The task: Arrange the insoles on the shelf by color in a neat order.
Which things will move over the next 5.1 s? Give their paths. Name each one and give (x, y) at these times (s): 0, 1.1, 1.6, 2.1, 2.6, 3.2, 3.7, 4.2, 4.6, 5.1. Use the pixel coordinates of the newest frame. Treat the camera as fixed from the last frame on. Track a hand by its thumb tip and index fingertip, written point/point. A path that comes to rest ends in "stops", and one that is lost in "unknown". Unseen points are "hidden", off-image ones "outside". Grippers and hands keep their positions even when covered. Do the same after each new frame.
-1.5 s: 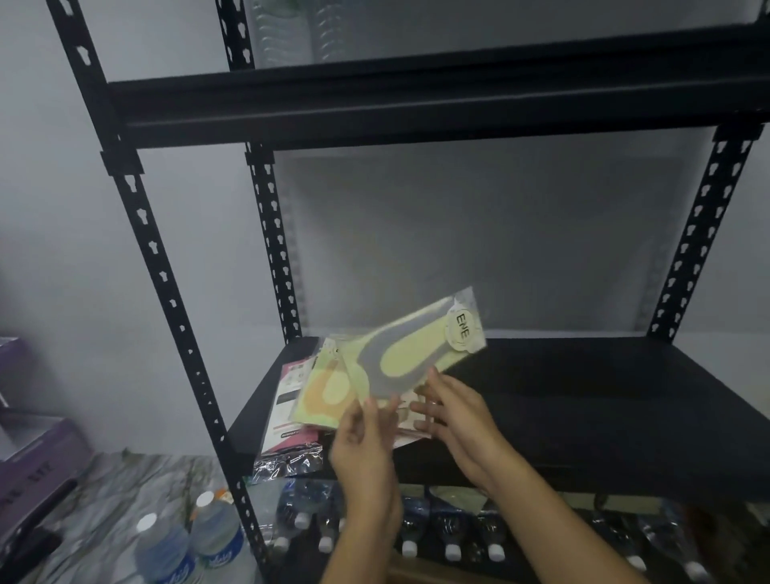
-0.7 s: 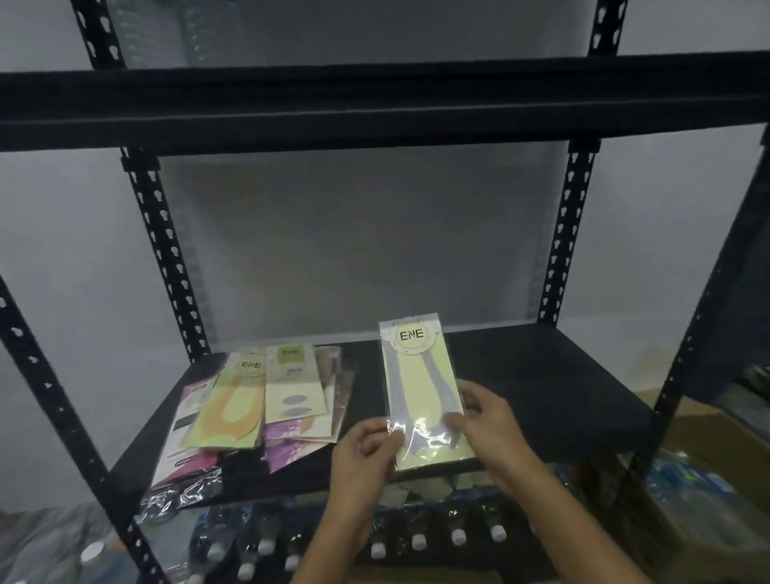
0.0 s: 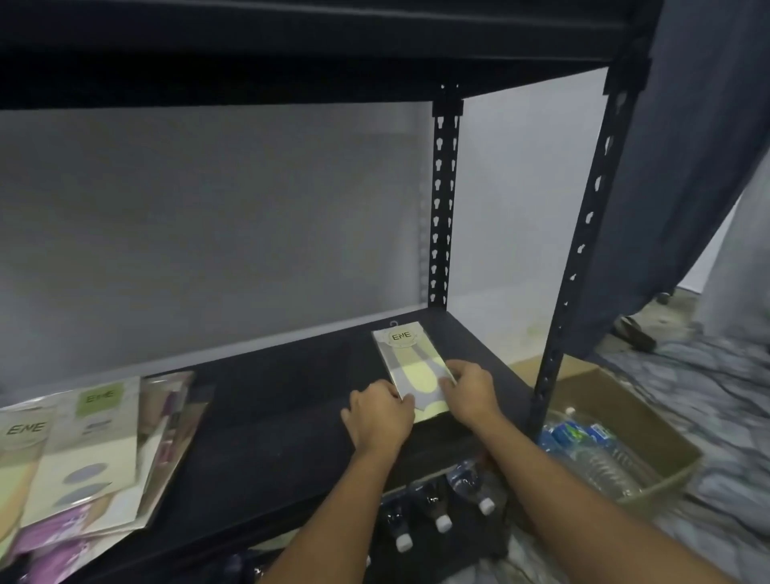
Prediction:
green pack with gray insoles: (87, 448) (87, 448) (90, 442) (64, 429) (34, 421) (94, 431) (233, 397) (408, 382) (414, 380) (419, 373)
left hand: (408, 390)/(399, 391) (172, 421)/(163, 409) (74, 501)/(35, 475) (65, 487)/(45, 461) (20, 490)/(14, 493) (27, 511)/(2, 492) (197, 456)/(174, 441) (401, 402)/(385, 397) (411, 400)/(396, 397) (357, 392)/(348, 389)
right hand: (447, 377)/(439, 374) (240, 416)/(241, 404) (110, 474)/(122, 477) (57, 461)/(71, 434) (61, 450)/(60, 452) (119, 450)/(113, 435) (260, 415)/(268, 393) (438, 383)/(443, 380) (446, 382)/(448, 381) (389, 381)/(394, 380)

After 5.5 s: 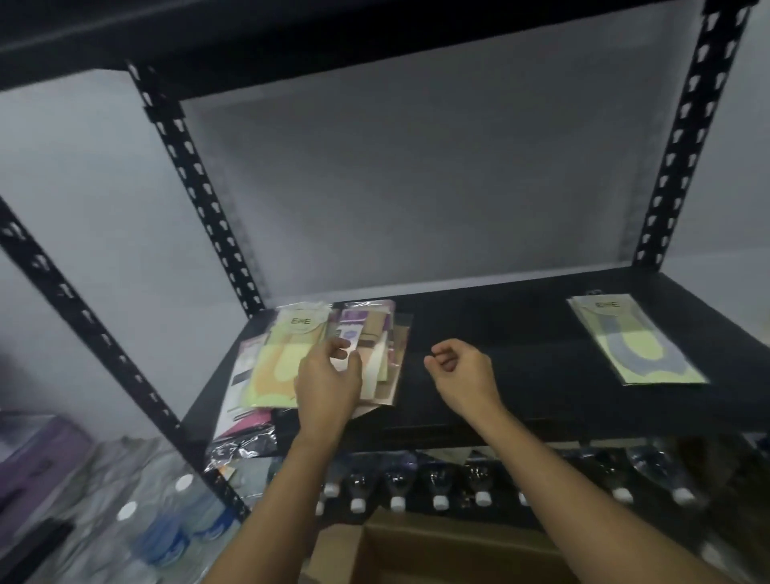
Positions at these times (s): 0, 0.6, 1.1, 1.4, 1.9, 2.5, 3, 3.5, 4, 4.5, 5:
green pack with orange insoles: (285, 356) (294, 361) (275, 352) (307, 326) (423, 313) (623, 334) (625, 339) (639, 337) stops
purple and white stocking pack: (365, 343) (365, 343) (365, 343) (365, 343) (365, 343) (365, 343) (365, 343) (365, 343) (365, 343) (345, 338) (431, 314)
left hand: (353, 351)/(349, 345) (275, 388)/(249, 379) (249, 373)/(239, 369) (289, 372)/(269, 359) (426, 367)/(391, 332) (648, 362)/(604, 331) (658, 365)/(612, 339) (523, 340)/(502, 321) (323, 365)/(299, 359) (332, 352)/(312, 346) (418, 355)/(400, 345)
right hand: (427, 358)/(431, 354) (330, 383)/(344, 363) (313, 352)/(322, 343) (325, 346)/(327, 333) (452, 340)/(452, 324) (677, 348)/(679, 343) (686, 352)/(682, 346) (581, 329)/(580, 328) (358, 370)/(372, 384) (353, 368)/(363, 356) (448, 354)/(461, 326)

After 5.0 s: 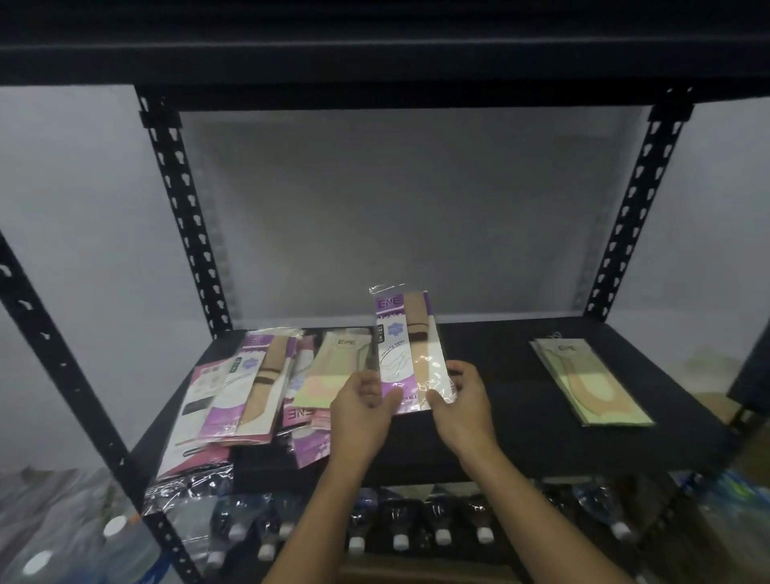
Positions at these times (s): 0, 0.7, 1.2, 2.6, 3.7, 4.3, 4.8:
purple and white stocking pack: (410, 349) (517, 384) (515, 382) (527, 381) (527, 381) hidden hidden
purple and white stocking pack: (253, 385) (253, 385) (253, 385) (248, 372) (467, 361) (523, 385) (525, 386)
left hand: (400, 389)/(382, 379) (521, 409)/(501, 402) (501, 399)/(483, 391) (226, 401)/(202, 392) (460, 400)/(448, 390) (524, 417)/(508, 414) (516, 410)/(495, 399)
right hand: (428, 390)/(442, 362) (554, 417)/(564, 401) (534, 406)/(540, 392) (253, 410)/(269, 390) (496, 402)/(503, 375) (560, 425)/(565, 403) (558, 423)/(562, 399)

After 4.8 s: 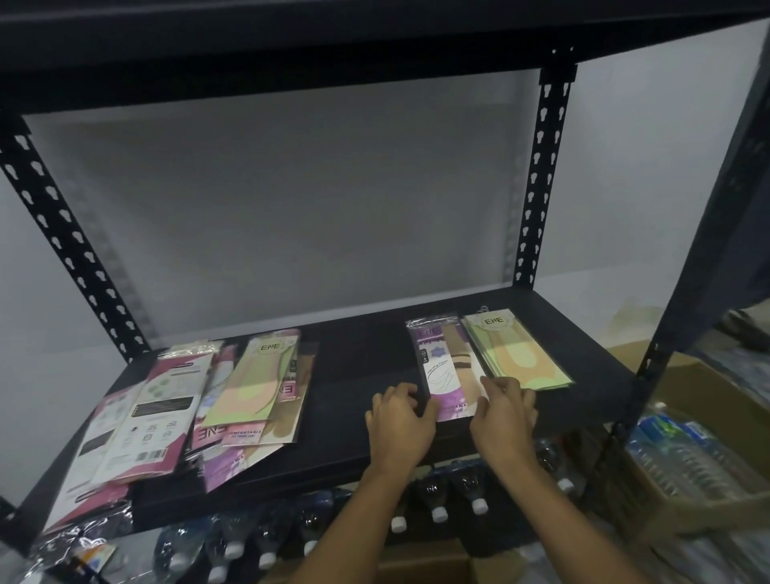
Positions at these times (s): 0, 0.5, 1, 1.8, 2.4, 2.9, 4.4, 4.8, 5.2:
purple and white stocking pack: (449, 367) (439, 379) stops
green pack with pink insoles: (254, 379) (254, 379) (256, 377) (253, 360) (300, 351) (438, 346) (522, 350) stops
left hand: (436, 394)/(418, 386) (291, 365)/(282, 359) (240, 403)/(216, 389) (236, 404)/(209, 380) (273, 398)/(250, 378) (426, 378)/(408, 363) (289, 379)/(278, 380) (151, 421)/(129, 414) (143, 439)/(97, 437)
right hand: (481, 400)/(484, 376) (353, 381)/(354, 362) (261, 390)/(282, 376) (268, 396)/(271, 382) (326, 384)/(327, 366) (474, 365)/(474, 351) (352, 381)/(354, 374) (238, 406)/(243, 394) (173, 436)/(187, 421)

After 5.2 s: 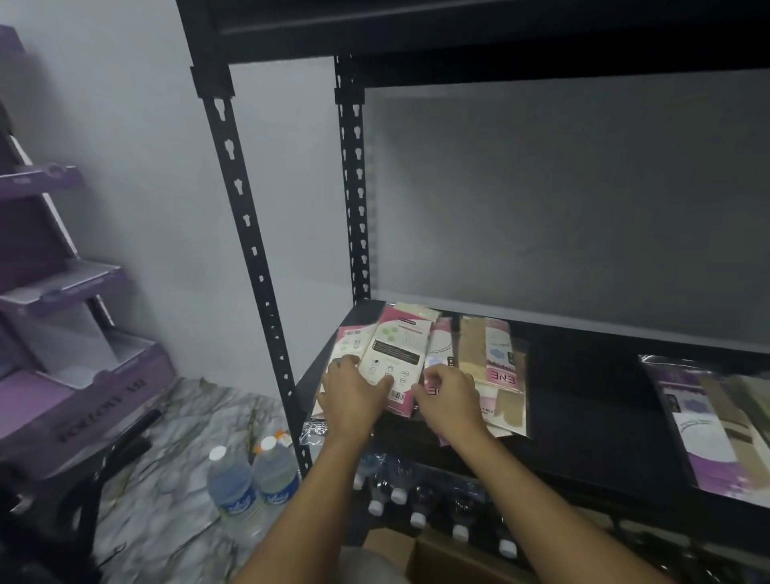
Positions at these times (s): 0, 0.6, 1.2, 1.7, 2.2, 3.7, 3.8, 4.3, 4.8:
pink and white stocking pack: (396, 355) (470, 322) (523, 360) (620, 384) (647, 417) (667, 441) stops
pink and white stocking pack: (488, 353) (488, 353) (488, 353) (488, 353) (488, 353) (481, 345) (485, 341) (518, 320) (527, 367)
left hand: (389, 375)/(355, 358) (460, 386)/(468, 365) (487, 374)/(483, 357) (579, 387)/(561, 363) (613, 421)/(594, 405) (472, 367)/(452, 355) (474, 360)/(457, 343) (498, 382)/(477, 345) (470, 356)/(480, 324)
right hand: (415, 382)/(423, 374) (463, 325)/(457, 329) (534, 355)/(532, 342) (630, 398)/(637, 376) (666, 424)/(653, 427) (493, 375)/(504, 375) (494, 369)/(507, 366) (517, 388)/(547, 368) (536, 327)/(537, 274)

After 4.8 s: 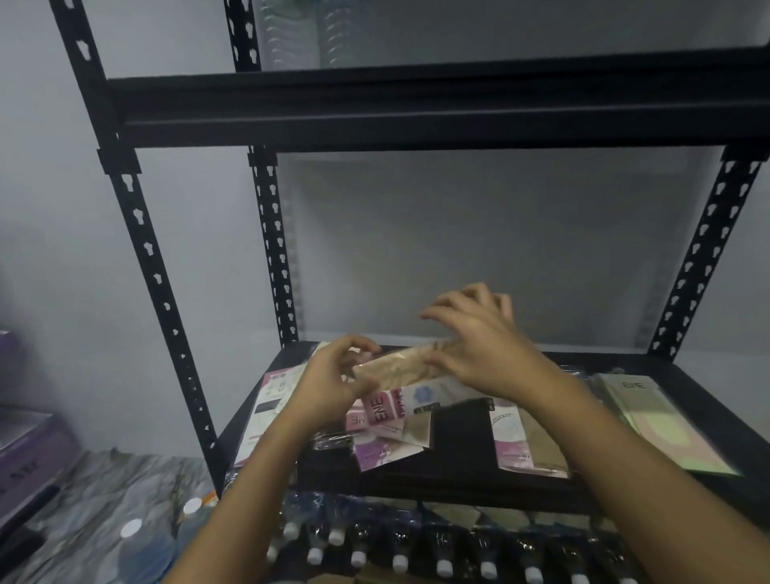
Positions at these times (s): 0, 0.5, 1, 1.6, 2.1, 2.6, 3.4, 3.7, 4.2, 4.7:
pink and white stocking pack: (411, 385) (432, 380) (436, 376) (525, 400) (535, 414) (517, 419) (517, 419) (517, 419) (517, 419) hidden
pink and white stocking pack: (407, 430) (407, 430) (407, 430) (407, 430) (407, 430) (407, 430) (393, 401) (404, 361) (467, 348) (535, 405)
left hand: (375, 383)/(379, 354) (367, 354)/(329, 314) (420, 385)/(392, 346) (500, 392)/(483, 377) (511, 426)/(502, 412) (446, 393)/(441, 387) (384, 398)/(367, 385) (390, 371)/(377, 346) (442, 362)/(427, 333) (509, 406)/(499, 389)
right hand: (418, 352)/(417, 309) (430, 358)/(435, 354) (455, 356)/(452, 351) (536, 395)/(545, 383) (547, 420)/(543, 426) (495, 392)/(494, 387) (410, 402)/(413, 389) (424, 362)/(436, 342) (484, 365)/(501, 331) (547, 409)/(549, 392)

